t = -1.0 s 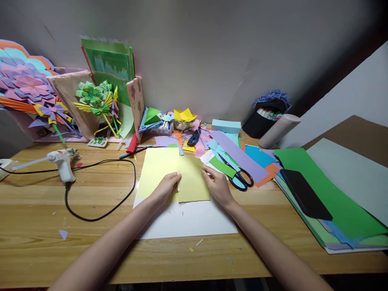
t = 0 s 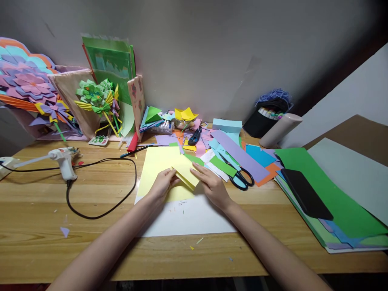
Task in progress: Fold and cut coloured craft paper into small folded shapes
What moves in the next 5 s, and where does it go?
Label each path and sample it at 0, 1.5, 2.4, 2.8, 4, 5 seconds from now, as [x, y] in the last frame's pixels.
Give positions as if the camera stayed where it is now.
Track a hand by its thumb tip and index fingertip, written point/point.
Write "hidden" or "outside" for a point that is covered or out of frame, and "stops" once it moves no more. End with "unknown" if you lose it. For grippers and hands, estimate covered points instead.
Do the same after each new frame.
small pale yellow paper sheet: [186, 174] [189, 179] [191, 182] [190, 183] [188, 178] [185, 174]
left hand: [179, 169]/[182, 171] [188, 176]/[188, 176] [190, 179]/[191, 179] [190, 181]/[191, 181] [187, 176]/[187, 179] [184, 171]/[186, 174]
right hand: [204, 180]/[190, 170] [197, 177]/[195, 179] [197, 177]/[200, 184] [197, 173]/[202, 183] [192, 179]/[193, 181] [191, 183]/[187, 180]

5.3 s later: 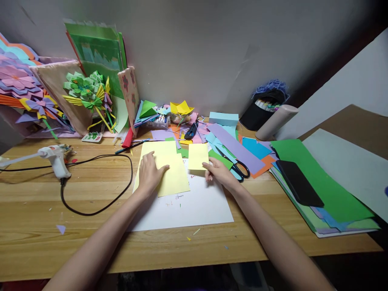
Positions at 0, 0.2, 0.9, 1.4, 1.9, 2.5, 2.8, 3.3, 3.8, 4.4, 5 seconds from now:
small pale yellow paper sheet: [173, 175] [173, 175] [193, 160] [180, 166] [182, 168] [186, 171] [186, 172] [187, 176] [189, 178] [186, 175] [182, 174]
left hand: [169, 165]/[159, 154] [167, 168]/[155, 153] [179, 165]/[182, 169] [178, 164]/[183, 165] [178, 163]/[176, 172] [182, 166]/[185, 171] [182, 167]/[184, 171] [185, 171]/[188, 173] [188, 174]/[188, 179] [183, 169]/[183, 176] [182, 169]/[179, 172]
right hand: [201, 164]/[199, 163] [210, 160]/[214, 159] [206, 158]/[211, 166] [194, 173]/[184, 162] [192, 176]/[181, 165] [195, 168]/[193, 171] [193, 170]/[193, 173] [193, 170]/[194, 172] [198, 164]/[199, 173] [191, 173]/[195, 177] [187, 176]/[187, 181]

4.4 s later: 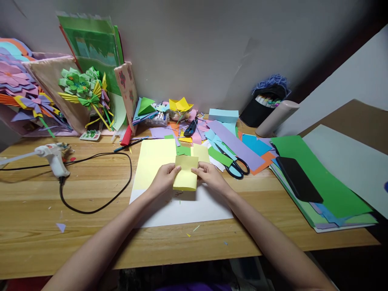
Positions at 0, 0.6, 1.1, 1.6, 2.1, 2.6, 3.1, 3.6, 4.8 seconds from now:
small pale yellow paper sheet: [186, 173] [182, 172] [179, 167] [200, 150] [200, 150] [200, 150] [200, 150] [200, 150] [205, 147]
large pale yellow paper sheet: [153, 159] [153, 159] [153, 159] [158, 163] [142, 150] [89, 65] [98, 96] [112, 96] [112, 96]
left hand: [182, 167]/[183, 173] [182, 167]/[179, 170] [177, 161]/[174, 168] [152, 158]/[138, 150] [131, 140]/[137, 138] [103, 146]/[108, 144] [106, 149]/[108, 146] [131, 149]/[135, 145] [220, 149]/[216, 142]
right hand: [191, 170]/[194, 174] [186, 174]/[186, 179] [186, 175]/[190, 184] [212, 156]/[216, 172] [163, 144]/[168, 148] [108, 72]/[111, 79] [108, 96]/[107, 100] [142, 131]/[136, 123] [266, 157]/[270, 152]

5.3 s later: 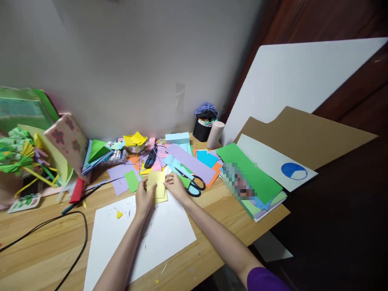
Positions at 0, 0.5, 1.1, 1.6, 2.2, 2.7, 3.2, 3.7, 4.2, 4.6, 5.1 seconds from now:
small pale yellow paper sheet: [156, 184] [159, 190] [160, 193] [161, 193] [162, 201] [157, 195] [157, 199] [160, 198] [150, 199] [129, 209] [111, 209]
left hand: [156, 184]/[151, 179] [154, 184]/[155, 184] [157, 185]/[156, 193] [157, 184]/[158, 191] [160, 186]/[157, 189] [153, 182]/[154, 182] [158, 187]/[159, 188] [153, 191]/[154, 192] [150, 187]/[150, 181] [134, 188]/[132, 179] [156, 186]/[157, 184]
right hand: [164, 183]/[166, 177] [163, 184]/[166, 184] [164, 182]/[166, 188] [164, 185]/[165, 186] [163, 189]/[162, 190] [168, 184]/[169, 185] [163, 187]/[164, 188] [166, 186]/[168, 186] [165, 182]/[165, 185] [163, 196]/[168, 188] [167, 185]/[166, 185]

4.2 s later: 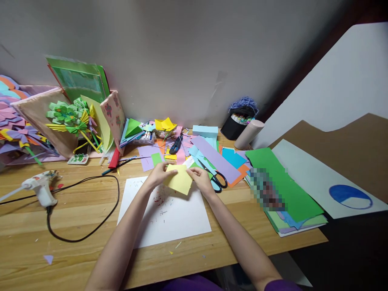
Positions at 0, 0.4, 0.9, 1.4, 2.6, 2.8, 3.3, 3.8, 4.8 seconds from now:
small pale yellow paper sheet: hidden [181, 178] [188, 179] [189, 182] [186, 182] [190, 177] [186, 165] [183, 178] [186, 183]
small pale yellow paper sheet: [179, 179] [156, 183] [149, 179] stops
left hand: [175, 170]/[175, 164] [159, 167]/[158, 159] [182, 170]/[182, 169] [186, 173]/[186, 175] [179, 174]/[179, 176] [171, 169]/[171, 171] [185, 169]/[181, 167] [186, 174]/[179, 168] [177, 182]/[180, 172]
right hand: [190, 169]/[188, 171] [183, 182]/[189, 175] [191, 172]/[190, 172] [190, 173]/[190, 174] [190, 171]/[189, 173] [198, 167]/[196, 168] [196, 167]/[196, 164] [184, 176]/[185, 164] [194, 174]/[198, 182]

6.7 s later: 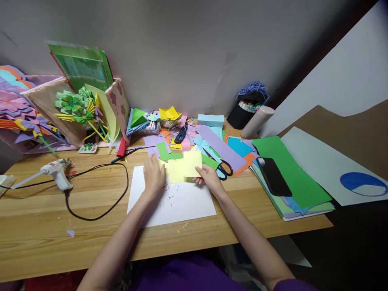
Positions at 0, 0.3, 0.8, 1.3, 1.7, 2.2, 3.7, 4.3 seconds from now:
small pale yellow paper sheet: [192, 164] [181, 164] [182, 160] hidden hidden hidden hidden hidden
small pale yellow paper sheet: [161, 166] [158, 169] [164, 167] [172, 162] [175, 165] [181, 167] [186, 170] [191, 169]
left hand: [164, 166]/[157, 155] [153, 167]/[149, 165] [161, 162]/[159, 157] [170, 168]/[168, 162] [173, 169]/[164, 166] [174, 166]/[168, 163] [179, 172]/[179, 161] [181, 169]/[183, 162]
right hand: [195, 167]/[196, 173] [193, 162]/[194, 165] [176, 171]/[177, 174] [181, 169]/[181, 172] [179, 171]/[182, 160] [192, 165]/[192, 159] [197, 167]/[201, 162] [201, 174]/[203, 168]

